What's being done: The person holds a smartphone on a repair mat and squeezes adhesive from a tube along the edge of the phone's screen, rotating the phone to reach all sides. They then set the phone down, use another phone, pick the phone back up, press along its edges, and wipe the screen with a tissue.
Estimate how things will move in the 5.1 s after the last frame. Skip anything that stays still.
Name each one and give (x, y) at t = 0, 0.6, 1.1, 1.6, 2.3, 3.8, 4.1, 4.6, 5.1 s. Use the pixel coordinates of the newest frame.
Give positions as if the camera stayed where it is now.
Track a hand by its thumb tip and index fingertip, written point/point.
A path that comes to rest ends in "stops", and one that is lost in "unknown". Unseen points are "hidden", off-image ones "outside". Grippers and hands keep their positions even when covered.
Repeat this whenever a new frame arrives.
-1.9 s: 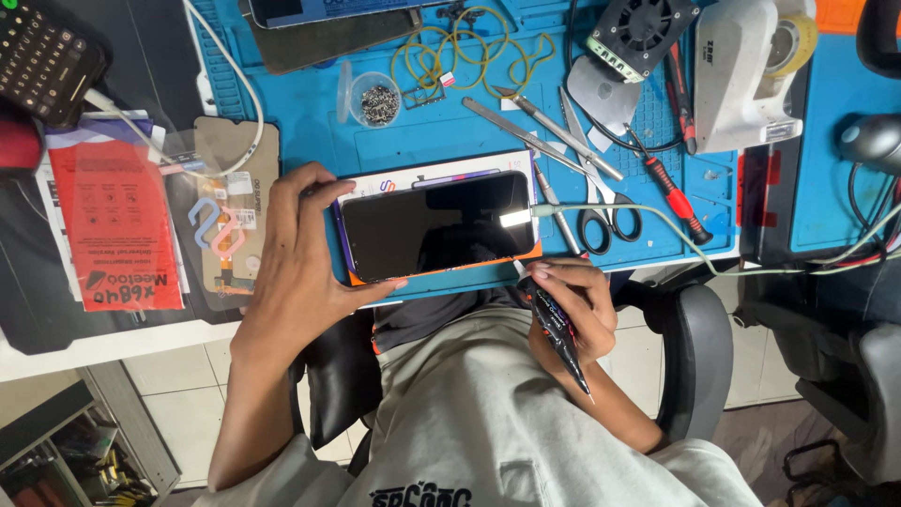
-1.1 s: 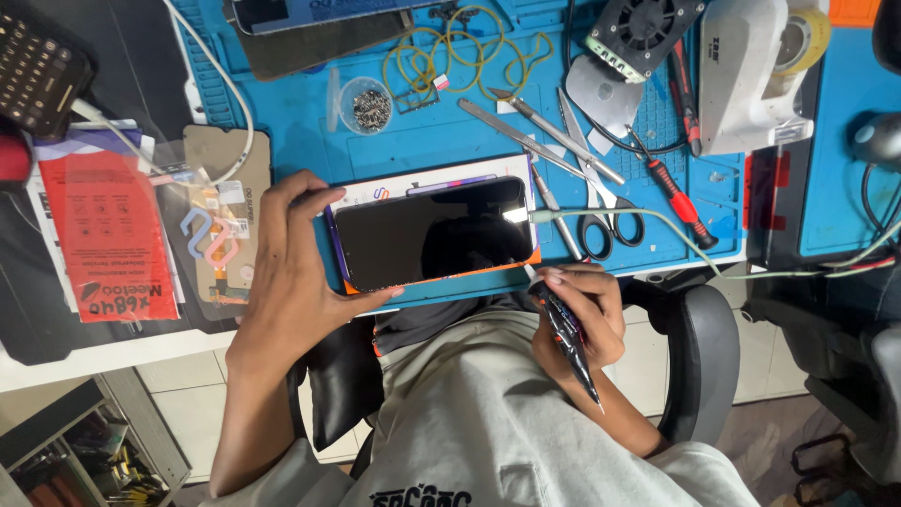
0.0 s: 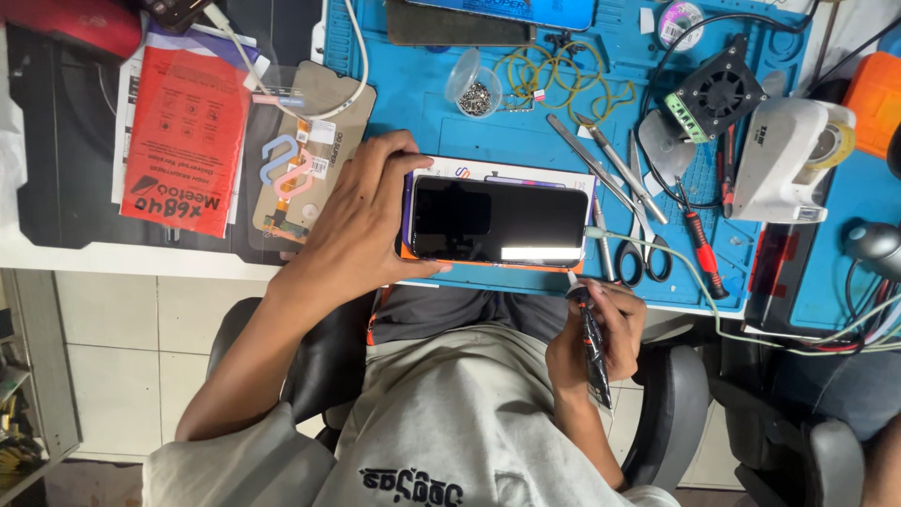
black smartphone: (498, 223) (497, 224) (489, 227) (482, 227) (470, 228) (444, 234) (446, 235) (452, 234) (455, 234)
black adhesive tube: (591, 342) (590, 347) (590, 349) (584, 348) (669, 347) (624, 209) (627, 209) stops
left hand: (440, 268)/(421, 158) (440, 268)/(419, 160) (435, 271)/(413, 162) (426, 273)/(407, 162) (414, 271)/(396, 166) (392, 275)/(371, 183) (393, 277)/(373, 186) (399, 276)/(380, 183) (402, 277)/(382, 183)
right hand: (574, 292)/(592, 286) (577, 292)/(595, 287) (574, 293)/(592, 287) (566, 292)/(586, 287) (621, 301)/(642, 283) (562, 208)/(572, 195) (564, 208)/(575, 195) (571, 204)/(583, 191) (573, 208)/(583, 194)

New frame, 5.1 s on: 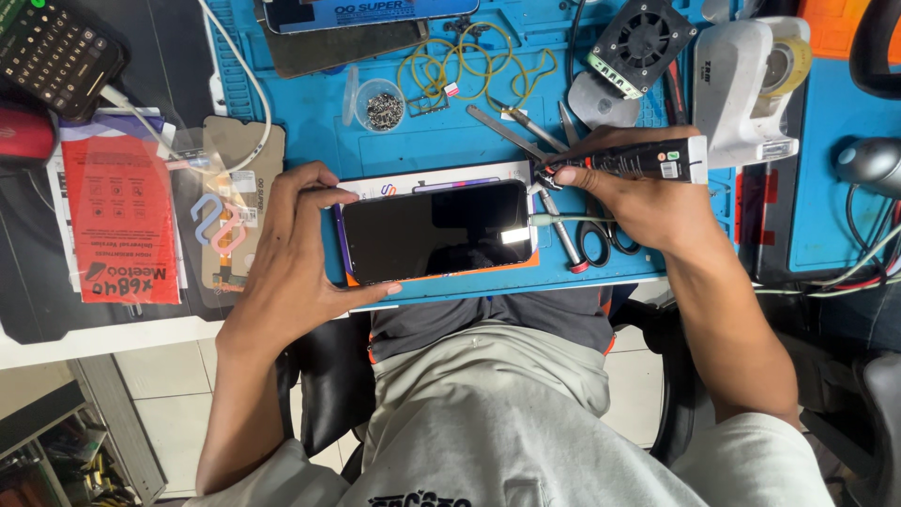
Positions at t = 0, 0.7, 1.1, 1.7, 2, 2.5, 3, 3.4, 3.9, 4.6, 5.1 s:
black adhesive tube: (628, 162) (627, 168) (626, 171) (627, 184) (626, 184) (623, 194) (623, 194) (623, 197) stops
right hand: (559, 177)/(568, 159) (560, 186)/(566, 161) (562, 187)/(563, 164) (566, 196)/(562, 174) (575, 196)/(563, 181) (570, 206)/(560, 187) (564, 211)/(560, 193) (565, 217)/(558, 201) (568, 226)/(558, 204) (567, 229)/(558, 209) (571, 224)/(558, 201)

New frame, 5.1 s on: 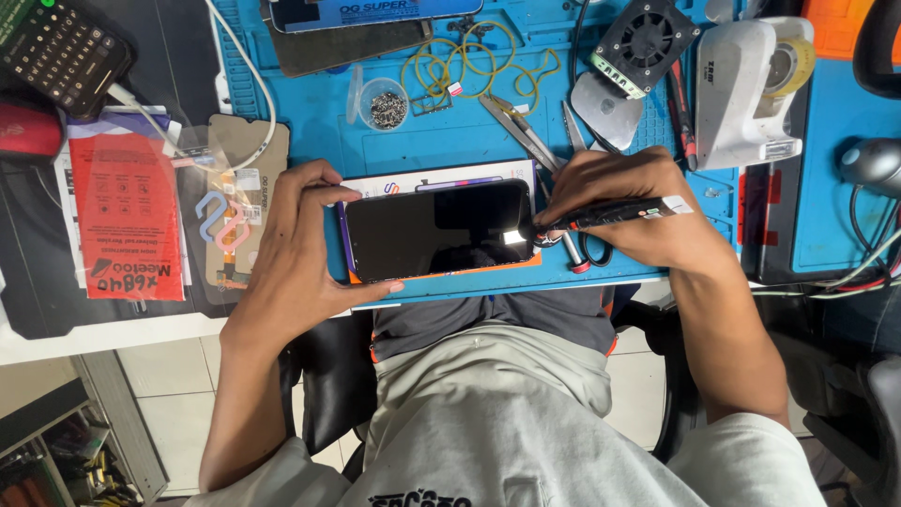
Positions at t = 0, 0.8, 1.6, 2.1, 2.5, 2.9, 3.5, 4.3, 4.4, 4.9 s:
black smartphone: (439, 230) (441, 225) (476, 212) (483, 208) (480, 209) (480, 208) (480, 208) (472, 204) stops
black adhesive tube: (614, 214) (619, 196) (505, 131) (475, 127) (465, 134) (462, 135) (464, 134) (458, 124) stops
left hand: (397, 285)/(348, 193) (395, 280)/(349, 187) (435, 264)/(387, 171) (442, 271)/(395, 167) (431, 267)/(389, 166) (431, 267)/(390, 167) (429, 266)/(388, 169) stops
right hand: (560, 235)/(548, 213) (566, 217)/(554, 194) (437, 174)/(424, 142) (422, 175)/(418, 152) (414, 177)/(406, 157) (411, 176)/(403, 155) (411, 173)/(406, 153) (404, 159)/(404, 136) (401, 165)/(399, 141) (403, 157)/(415, 133)

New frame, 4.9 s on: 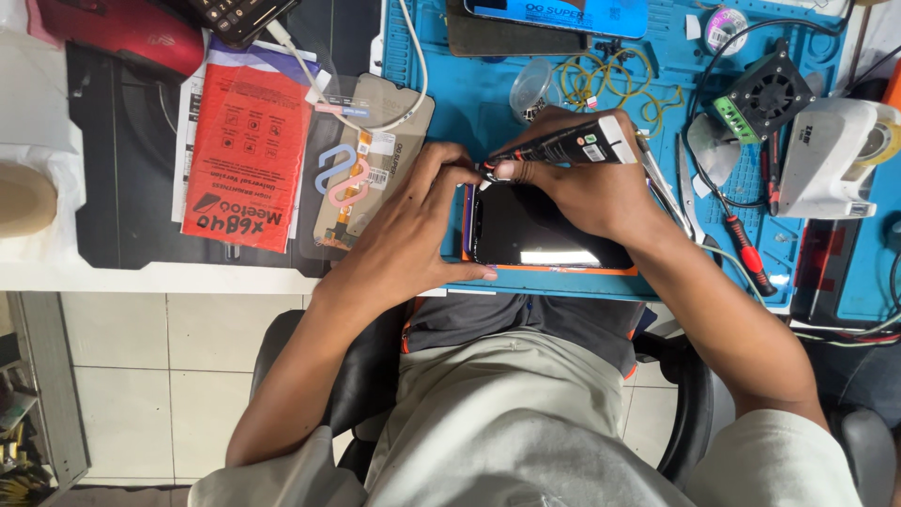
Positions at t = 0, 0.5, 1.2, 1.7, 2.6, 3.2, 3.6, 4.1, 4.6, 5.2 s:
black smartphone: (553, 227) (551, 227) (550, 227) (548, 225) (553, 232) (553, 237) (552, 247) (550, 248) (549, 250) (541, 253)
black adhesive tube: (562, 148) (567, 142) (576, 138) (744, 168) (706, 244) (625, 280) (575, 311) (548, 304) (549, 298) (555, 302)
left hand: (487, 276)/(472, 178) (485, 278)/(474, 177) (482, 277)/(473, 179) (467, 269)/(467, 182) (474, 287)/(486, 181) (474, 292)/(496, 193) (470, 296)/(500, 204) (468, 294)/(499, 206) (464, 299)/(495, 210) (461, 301)/(489, 213)
right hand: (497, 169)/(510, 149) (502, 165)/(515, 145) (517, 160)/(533, 149) (671, 177)/(673, 149) (733, 235)/(689, 232) (621, 280)/(613, 260) (556, 301)/(567, 252) (535, 274)/(536, 255) (540, 278)/(541, 256) (539, 278)/(544, 255)

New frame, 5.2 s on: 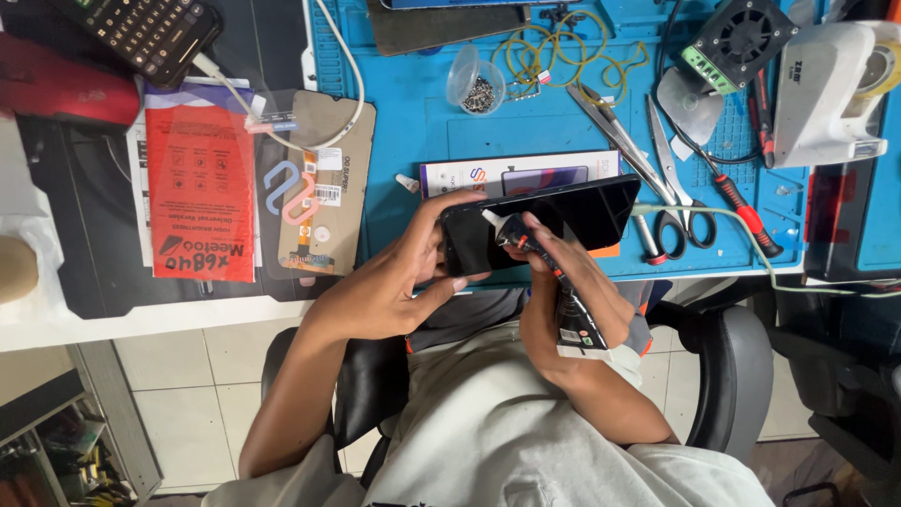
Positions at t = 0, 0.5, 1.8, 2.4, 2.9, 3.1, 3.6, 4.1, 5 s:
black smartphone: (538, 227) (531, 232) (529, 233) (524, 233) (521, 232) (519, 234) (517, 233) (515, 233) (509, 236)
black adhesive tube: (555, 277) (539, 289) (558, 285) (549, 285) (566, 282) (553, 287) (560, 286) (570, 283) (569, 287)
left hand: (461, 287)/(476, 192) (456, 292)/(472, 201) (452, 295)/(467, 204) (448, 293)/(462, 207) (446, 294)/(459, 206) (444, 295)/(455, 207) (440, 295)/(452, 205) (440, 293)/(449, 205) (434, 294)/(444, 210)
right hand: (537, 253)/(536, 229) (528, 259)/(526, 233) (542, 265)/(543, 234) (541, 267)/(543, 237) (552, 257)/(554, 228) (541, 252)/(545, 227) (549, 265)/(552, 235) (556, 262)/(557, 231) (560, 258)/(568, 233)

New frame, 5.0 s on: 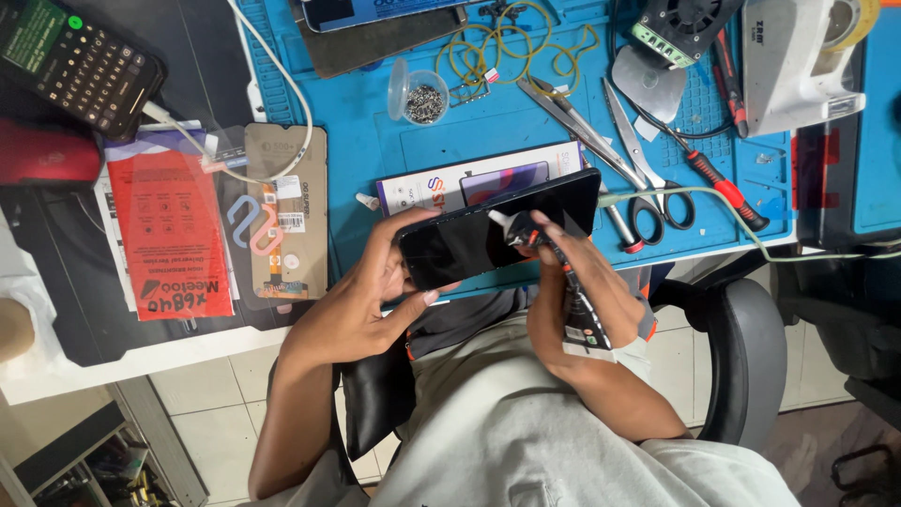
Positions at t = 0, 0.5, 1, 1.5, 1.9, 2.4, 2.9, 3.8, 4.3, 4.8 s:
black adhesive tube: (562, 277) (556, 277) (577, 274) (569, 275) (567, 275) (588, 270) (585, 273) (594, 270) (604, 267) (594, 267)
left hand: (431, 297)/(430, 211) (431, 297)/(428, 210) (428, 298)/(428, 212) (430, 295)/(427, 209) (429, 297)/(427, 209) (427, 299)/(424, 211) (425, 299)/(423, 213) (424, 299)/(419, 215) stops
right hand: (551, 248)/(553, 222) (546, 249)/(544, 219) (557, 242)/(559, 215) (560, 242)/(561, 218) (561, 248)/(562, 218) (573, 236)/(577, 208) (572, 237)/(576, 212) (584, 233)/(588, 209) (593, 232)/(595, 214) (590, 230)/(594, 212)

